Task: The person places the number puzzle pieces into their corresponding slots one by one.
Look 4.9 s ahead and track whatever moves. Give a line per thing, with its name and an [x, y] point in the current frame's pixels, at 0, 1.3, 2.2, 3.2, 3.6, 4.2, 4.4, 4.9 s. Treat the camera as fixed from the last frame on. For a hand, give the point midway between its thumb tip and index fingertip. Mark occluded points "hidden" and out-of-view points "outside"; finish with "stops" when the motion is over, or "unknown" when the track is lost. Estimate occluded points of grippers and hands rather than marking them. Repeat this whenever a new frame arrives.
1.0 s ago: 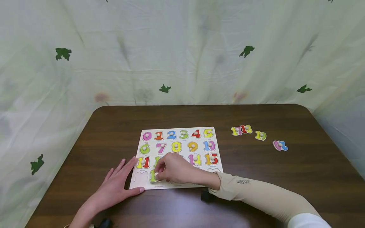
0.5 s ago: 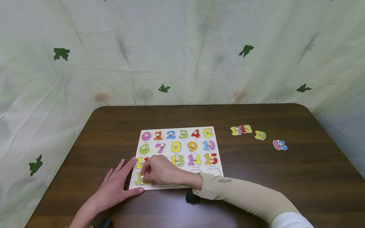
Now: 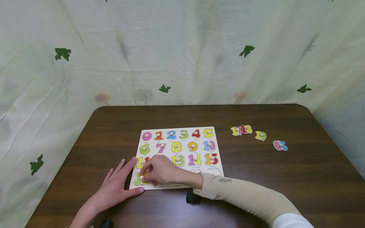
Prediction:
right hand: [136, 179] [136, 179] [164, 164] [203, 150] [223, 136] [235, 126] [232, 128] [231, 130]

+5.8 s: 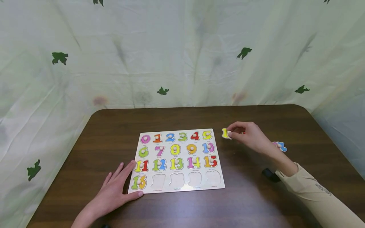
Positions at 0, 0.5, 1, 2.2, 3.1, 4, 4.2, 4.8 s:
yellow and pink number 17 puzzle piece: [228, 134] [209, 150] [186, 171] [157, 181] stops
right hand: [222, 134] [204, 151] [181, 171] [152, 180] [152, 181] [162, 174] [167, 171] [192, 159]

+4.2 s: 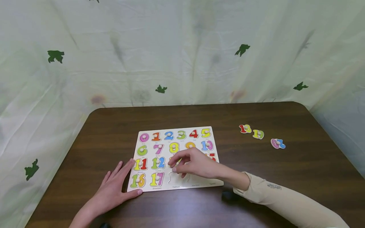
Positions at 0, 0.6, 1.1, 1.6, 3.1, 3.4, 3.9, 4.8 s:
red and yellow number 18 puzzle piece: [245, 129] [245, 129] [245, 129] [245, 129] [245, 129] [244, 127] [232, 135] [187, 172]
right hand: [166, 169] [191, 157] [215, 143] [239, 125] [239, 129] [238, 128] [227, 135] [182, 171]

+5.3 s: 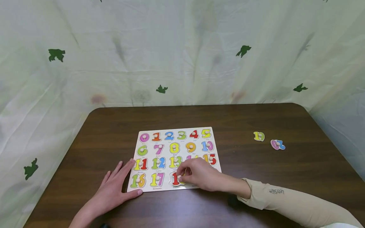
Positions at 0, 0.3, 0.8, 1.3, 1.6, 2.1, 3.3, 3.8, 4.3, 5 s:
yellow and green number 19 puzzle piece: [259, 136] [259, 136] [259, 136] [259, 136] [259, 136] [259, 136] [259, 136] [259, 136] [254, 137] [224, 156]
right hand: [173, 178] [170, 179] [170, 179] [176, 173] [188, 166] [214, 155] [255, 134] [254, 136] [249, 138] [219, 157]

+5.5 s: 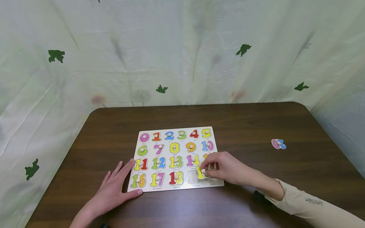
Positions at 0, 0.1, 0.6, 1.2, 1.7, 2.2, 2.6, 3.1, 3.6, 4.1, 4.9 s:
yellow and green number 19 puzzle piece: [202, 172] [201, 175] [195, 177] stops
blue and pink number 20 puzzle piece: [279, 144] [279, 144] [279, 144] [279, 144] [279, 144] [279, 144] [279, 144] [279, 144] [278, 144] [266, 139] [227, 166]
right hand: [198, 173] [196, 175] [190, 177] [190, 176] [196, 174] [222, 160] [254, 143] [274, 141] [270, 143] [260, 141] [222, 167]

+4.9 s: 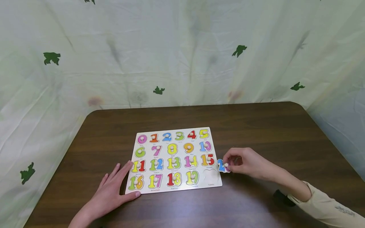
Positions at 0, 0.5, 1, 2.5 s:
blue and pink number 20 puzzle piece: [224, 166] [213, 175] stops
right hand: [220, 167] [209, 175] [206, 177] unknown

